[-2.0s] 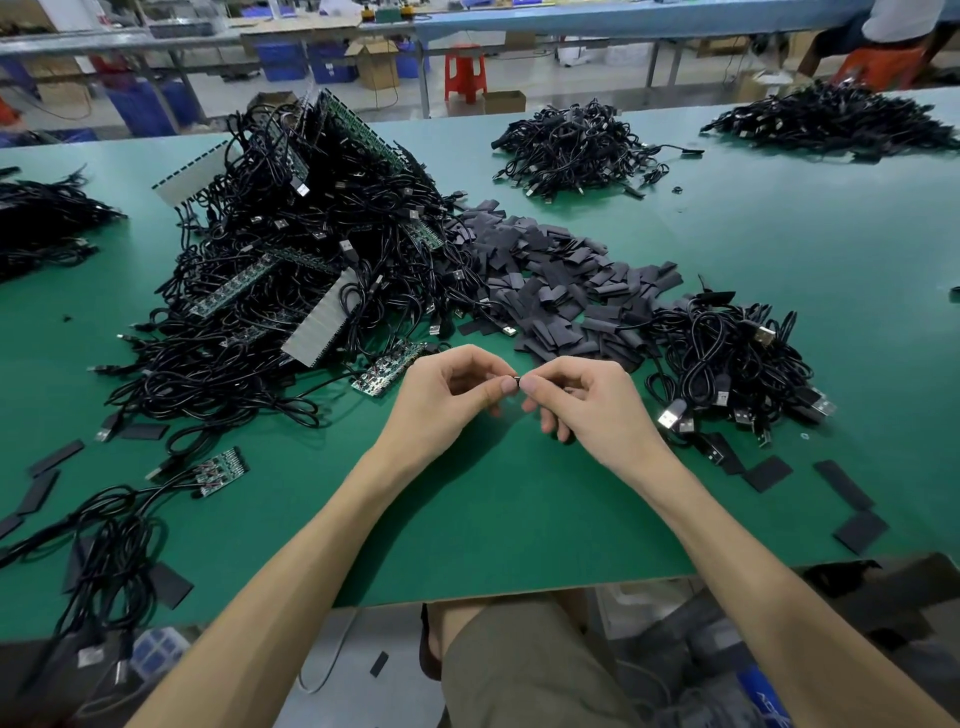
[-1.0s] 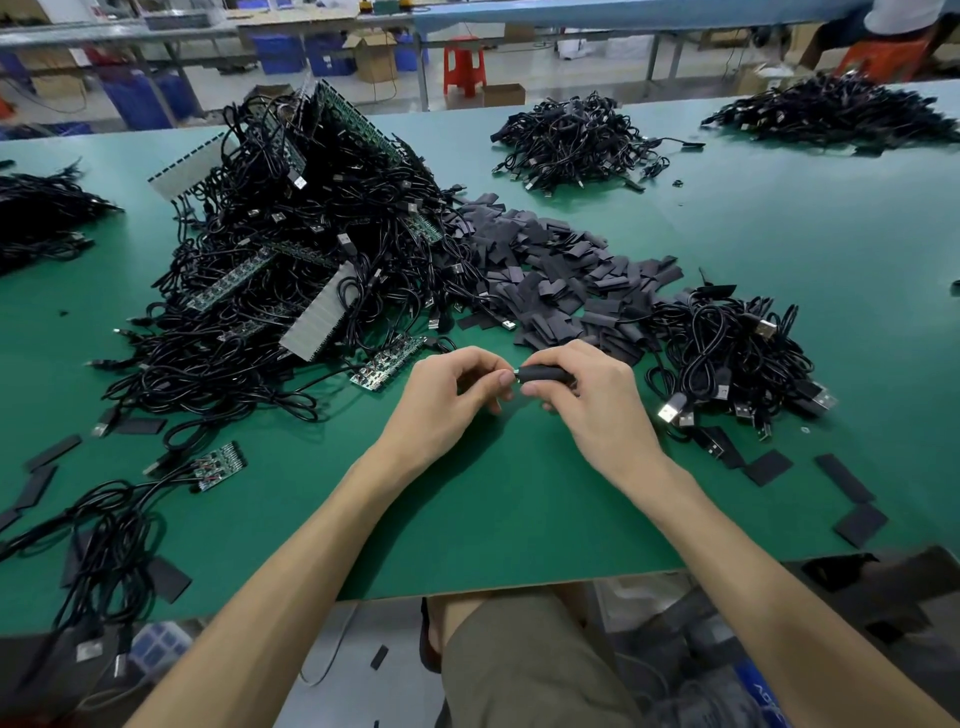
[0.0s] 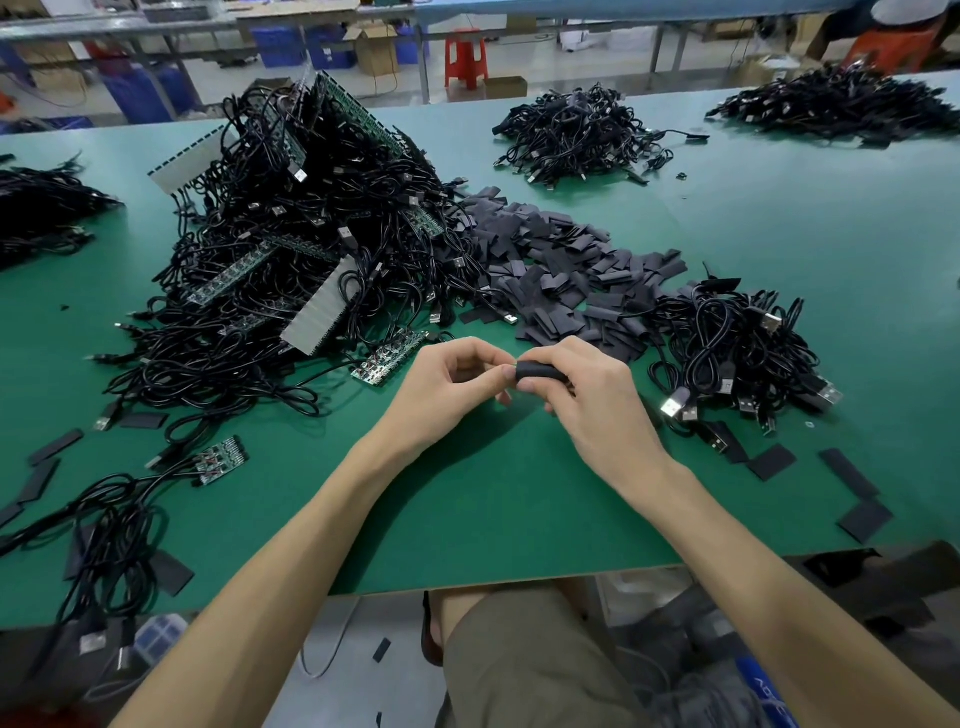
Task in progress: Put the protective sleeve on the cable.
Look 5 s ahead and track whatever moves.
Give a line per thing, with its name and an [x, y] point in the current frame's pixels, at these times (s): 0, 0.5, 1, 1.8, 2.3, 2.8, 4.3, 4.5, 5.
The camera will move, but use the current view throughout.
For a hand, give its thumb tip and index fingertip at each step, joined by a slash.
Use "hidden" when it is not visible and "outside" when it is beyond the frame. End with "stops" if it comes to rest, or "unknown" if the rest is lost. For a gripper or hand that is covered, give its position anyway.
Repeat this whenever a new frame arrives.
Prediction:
dark gray flat sleeve: [540, 371] [533, 371] [528, 367] [525, 371] [524, 375] [535, 364] [582, 333] [597, 317] [647, 230]
coiled black USB cable with small board: [502, 372] [500, 371] [498, 370] [501, 371] [499, 374] [497, 370] [509, 365] [517, 378] [597, 322]
left hand: [510, 373]/[511, 373] [508, 377]/[512, 375] [506, 370]/[510, 374] [508, 376]/[511, 370] [509, 379]/[510, 372] [506, 366]/[505, 365] [507, 376]/[513, 351] [522, 386]/[522, 363] [635, 276]/[630, 275]
right hand: [526, 378]/[520, 363] [523, 378]/[519, 364] [528, 379]/[525, 352] [527, 382]/[523, 365] [525, 384]/[523, 373] [528, 371]/[537, 352] [598, 323]/[584, 330] [609, 315]/[592, 316] [543, 367]/[539, 371]

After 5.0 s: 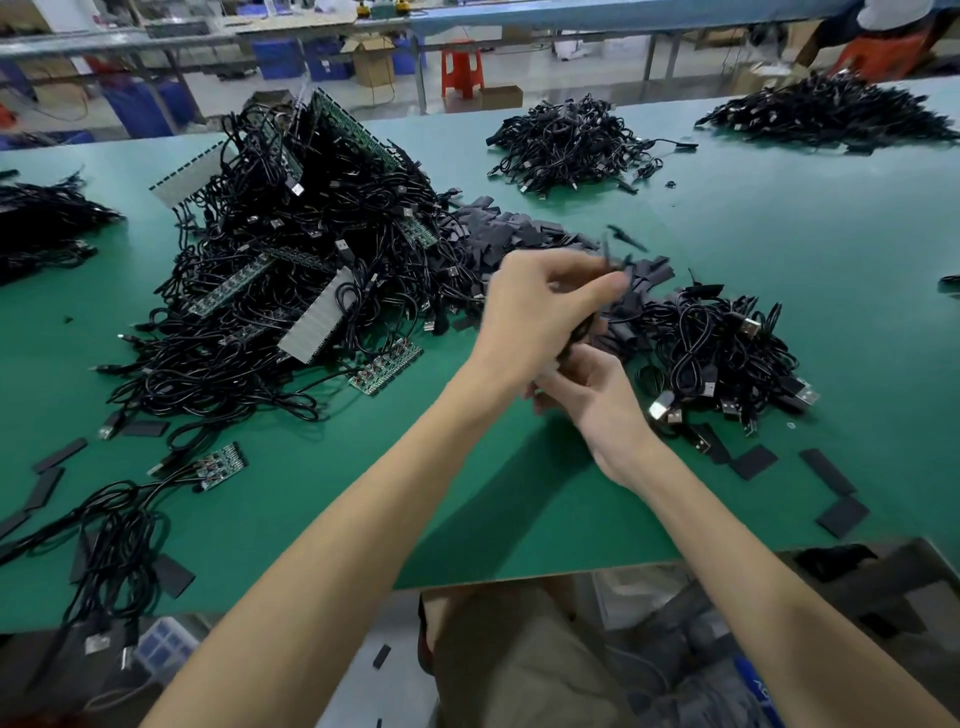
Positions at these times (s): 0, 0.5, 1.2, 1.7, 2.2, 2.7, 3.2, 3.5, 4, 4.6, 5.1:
green circuit board strip with black cables: [386, 365] [386, 365] [386, 365] [386, 365] [378, 364] [445, 365] [427, 365] [453, 368] [493, 377] [487, 375] [474, 379]
left hand: [616, 282]/[611, 281] [511, 323]/[535, 305] [539, 385]/[534, 370] [473, 349]/[468, 330] [431, 359]/[400, 337] [473, 369]/[475, 352] [448, 362]/[426, 347] [478, 360]/[461, 365] [507, 363]/[504, 367] [513, 370]/[499, 377] [505, 361]/[490, 374]
right hand: [531, 370]/[527, 374] [529, 373]/[524, 354] [545, 371]/[545, 329] [531, 370]/[531, 340] [536, 369]/[534, 345] [536, 374]/[531, 348] [535, 375]/[531, 351] [535, 377]/[528, 349] [531, 381]/[524, 362] stops

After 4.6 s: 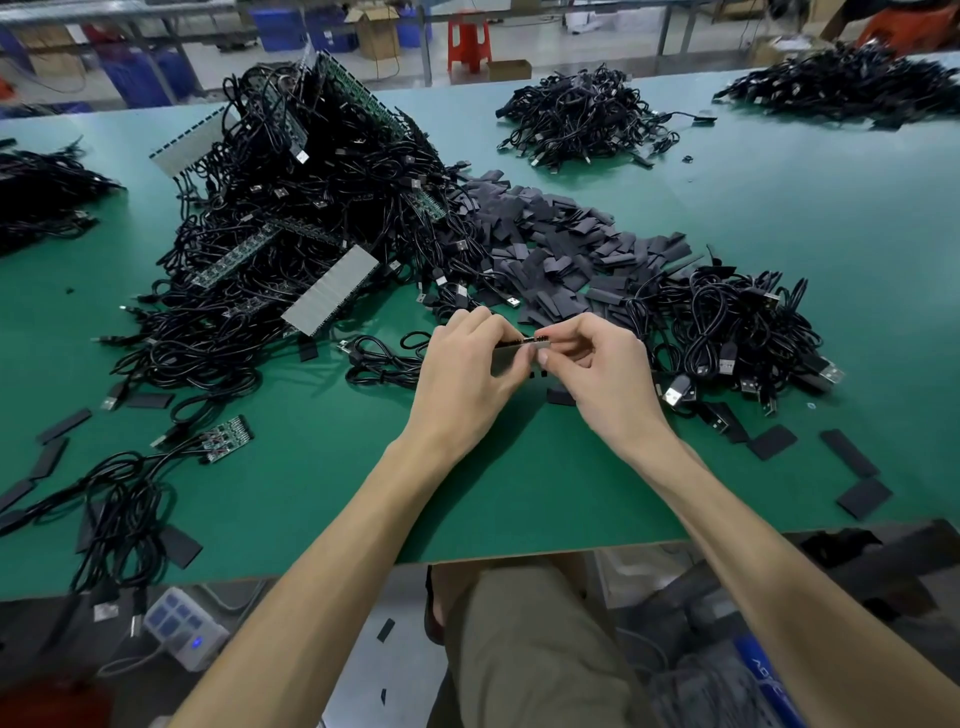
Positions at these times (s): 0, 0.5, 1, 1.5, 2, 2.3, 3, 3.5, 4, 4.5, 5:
green circuit board strip with black cables: [502, 348] [489, 352] hidden hidden hidden hidden [337, 405] stops
coiled black USB cable with small board: [518, 345] [512, 343] [529, 326] [531, 319] [528, 341] [543, 330] [525, 368] [497, 318] [481, 329] stops
dark gray flat sleeve: hidden hidden [571, 381] [571, 381] [571, 381] [571, 381] [571, 381] [571, 381] [544, 387] [508, 371] [503, 386]
left hand: [526, 347]/[511, 354] [517, 337]/[502, 351] [486, 345]/[486, 338] [443, 331]/[458, 322] [518, 356]/[495, 351] [530, 365]/[496, 371] [451, 320]/[453, 308] [494, 324]/[497, 312] [463, 338]/[467, 335] [471, 338]/[473, 339] [477, 334]/[476, 343]
right hand: [543, 353]/[539, 339] [541, 347]/[544, 335] [605, 305]/[616, 296] [645, 303]/[655, 300] [575, 318]/[586, 314] [598, 304]/[610, 302] [621, 298]/[635, 289] [550, 334]/[563, 312] [496, 405]/[518, 376] [522, 372]/[530, 357] [505, 384]/[514, 374]

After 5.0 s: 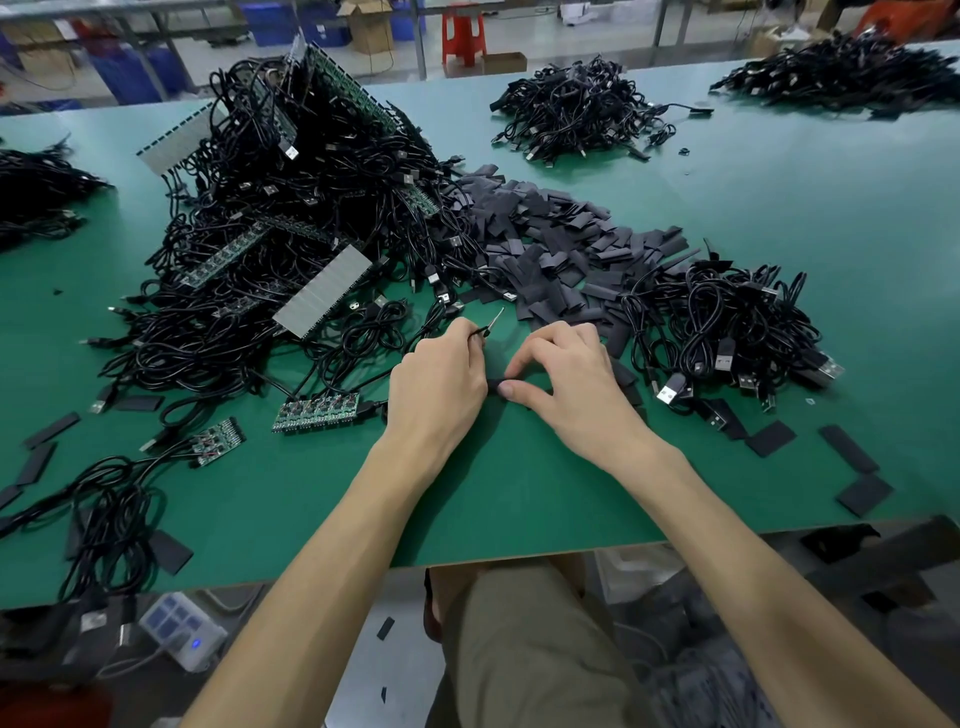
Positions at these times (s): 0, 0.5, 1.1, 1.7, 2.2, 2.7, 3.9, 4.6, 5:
coiled black USB cable with small board: [482, 330] [506, 331] [512, 344] [504, 323] [507, 340] [503, 338] [504, 335] [490, 332] [494, 335]
dark gray flat sleeve: [499, 384] [562, 335] [560, 332] [562, 323] [554, 327] [551, 332] stops
left hand: [472, 332]/[472, 340] [486, 334]/[504, 314] [531, 343]/[517, 336] [491, 318]/[489, 355] [494, 318]/[483, 367] [486, 318]/[476, 367] [486, 313]/[471, 364] [481, 307]/[458, 351] [482, 309]/[468, 359]
right hand: [501, 382]/[511, 372] [559, 332]/[547, 324] [553, 318]/[554, 339] [555, 331]/[553, 312] [549, 334]/[543, 311] [546, 338]/[543, 321] [551, 333]/[544, 324] [544, 331]/[534, 319] [539, 334]/[530, 323]

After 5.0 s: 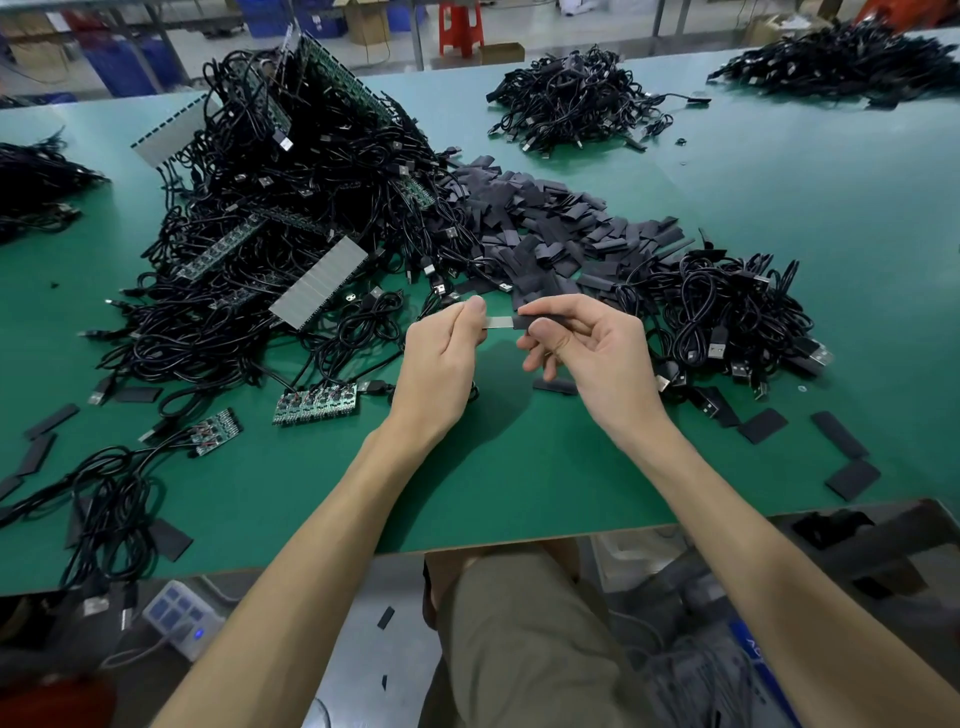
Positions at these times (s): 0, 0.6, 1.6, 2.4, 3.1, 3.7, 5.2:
coiled black USB cable with small board: [487, 324] [507, 327] [499, 329] [502, 328] [504, 333] [504, 339] [502, 347]
left hand: [476, 298]/[462, 349] [510, 332]/[519, 316] [504, 329]/[509, 317] [508, 332]/[514, 318] [509, 335]/[511, 332] [509, 343]/[507, 339] [496, 344]/[506, 342]
right hand: [532, 323]/[523, 312] [545, 317]/[541, 316] [532, 317]/[520, 337] [531, 322]/[521, 332] [527, 334]/[521, 329] [528, 343]/[530, 329] [526, 350]/[527, 335]

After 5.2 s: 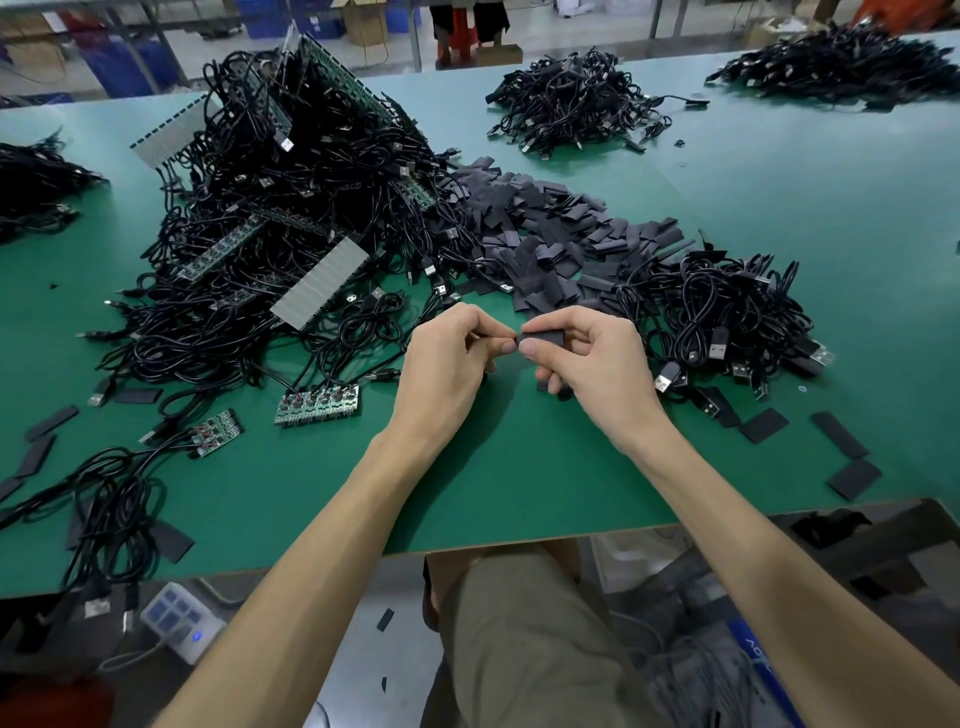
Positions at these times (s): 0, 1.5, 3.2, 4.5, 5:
coiled black USB cable with small board: [502, 347] [498, 343] [691, 303] hidden hidden
dark gray flat sleeve: [542, 339] [570, 310] hidden [694, 229] [694, 229]
dark gray flat sleeve: [558, 389] [558, 389] hidden [519, 337] [534, 335]
left hand: [496, 345]/[507, 343] [519, 340]/[515, 346] [709, 283]/[679, 302] [504, 330]/[505, 344] [407, 359]/[376, 350]
right hand: [526, 350]/[528, 335] [551, 314]/[565, 288] [547, 355]/[541, 334] [520, 324]/[523, 325] [537, 325]/[535, 319]

